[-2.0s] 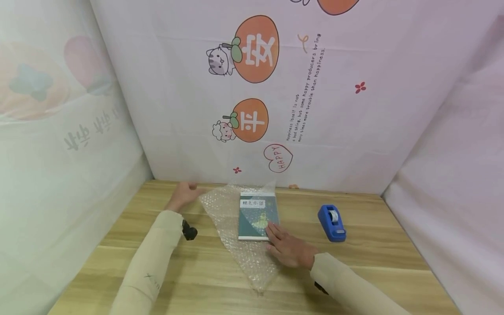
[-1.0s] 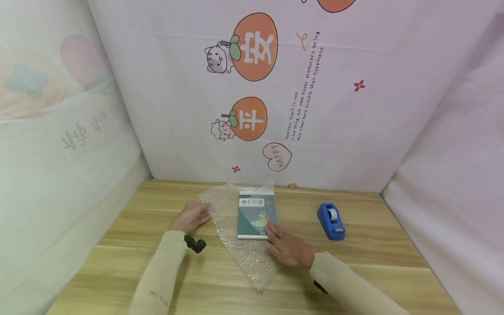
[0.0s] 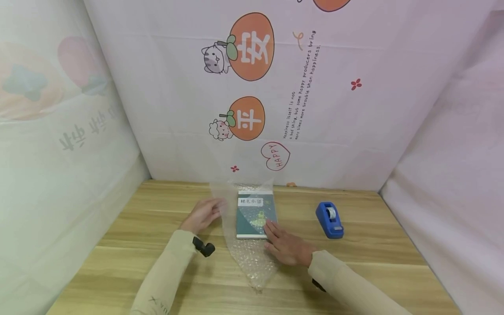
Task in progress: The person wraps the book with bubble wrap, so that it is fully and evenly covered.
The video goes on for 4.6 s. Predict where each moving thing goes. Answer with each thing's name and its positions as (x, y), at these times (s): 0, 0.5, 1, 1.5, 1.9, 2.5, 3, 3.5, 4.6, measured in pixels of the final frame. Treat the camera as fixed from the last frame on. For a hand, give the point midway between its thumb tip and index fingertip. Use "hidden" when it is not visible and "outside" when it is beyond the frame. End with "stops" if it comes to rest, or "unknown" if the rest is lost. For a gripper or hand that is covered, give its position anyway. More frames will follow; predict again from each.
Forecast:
left hand: (226, 200) (236, 196) (246, 198) (252, 202) (254, 205) (255, 215) (257, 219) stops

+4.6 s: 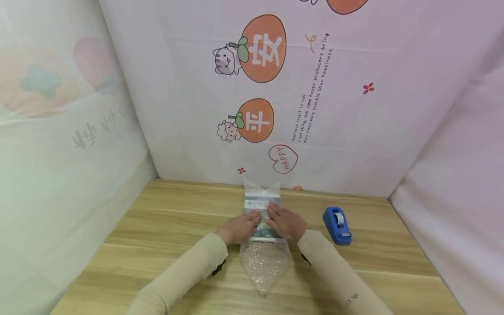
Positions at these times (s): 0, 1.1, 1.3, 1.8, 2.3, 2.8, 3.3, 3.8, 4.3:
clear bubble wrap sheet: (263, 233) (264, 233) (264, 234) (264, 233) (264, 232) (264, 232) (264, 225) (265, 219) (265, 217)
left hand: (263, 223) (263, 226) (263, 233) (265, 265) (270, 274) (271, 272) (266, 262) (266, 242) (268, 221)

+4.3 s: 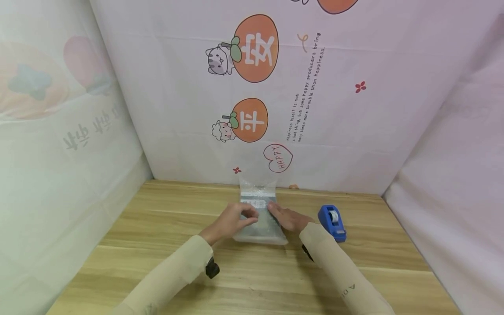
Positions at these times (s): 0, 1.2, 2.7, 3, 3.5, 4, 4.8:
left hand: (263, 220) (261, 211) (257, 213) (262, 231) (263, 240) (264, 238) unknown
right hand: (275, 204) (270, 209) (271, 218) stops

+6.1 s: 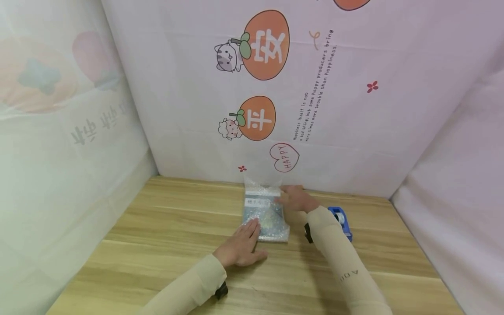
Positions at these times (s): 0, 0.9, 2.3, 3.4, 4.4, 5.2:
right hand: (282, 192) (287, 186) (279, 177) (260, 180) (265, 202) (266, 212)

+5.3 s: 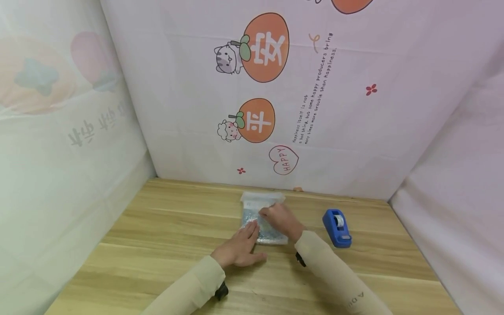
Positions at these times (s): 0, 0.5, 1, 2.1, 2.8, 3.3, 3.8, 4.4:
left hand: (267, 241) (268, 241) (266, 236) (264, 220) stops
right hand: (266, 215) (266, 220) (266, 224) (262, 233) (263, 228) (278, 214) (314, 213) (345, 225)

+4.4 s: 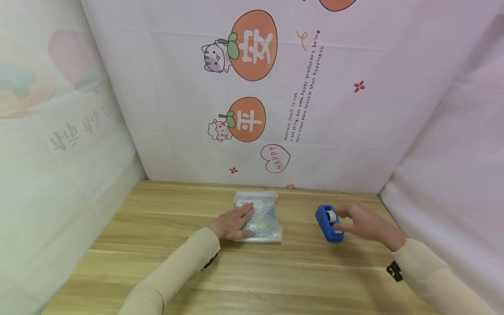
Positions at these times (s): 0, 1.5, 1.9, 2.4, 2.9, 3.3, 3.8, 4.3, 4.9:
strip of clear tape: hidden (335, 225) (337, 227) (339, 227) (339, 228) (339, 231) (339, 232) (338, 235) (339, 236)
right hand: (337, 220) (343, 232) (346, 230) (347, 231) (348, 233) (353, 240) (348, 241) (346, 245) (348, 241)

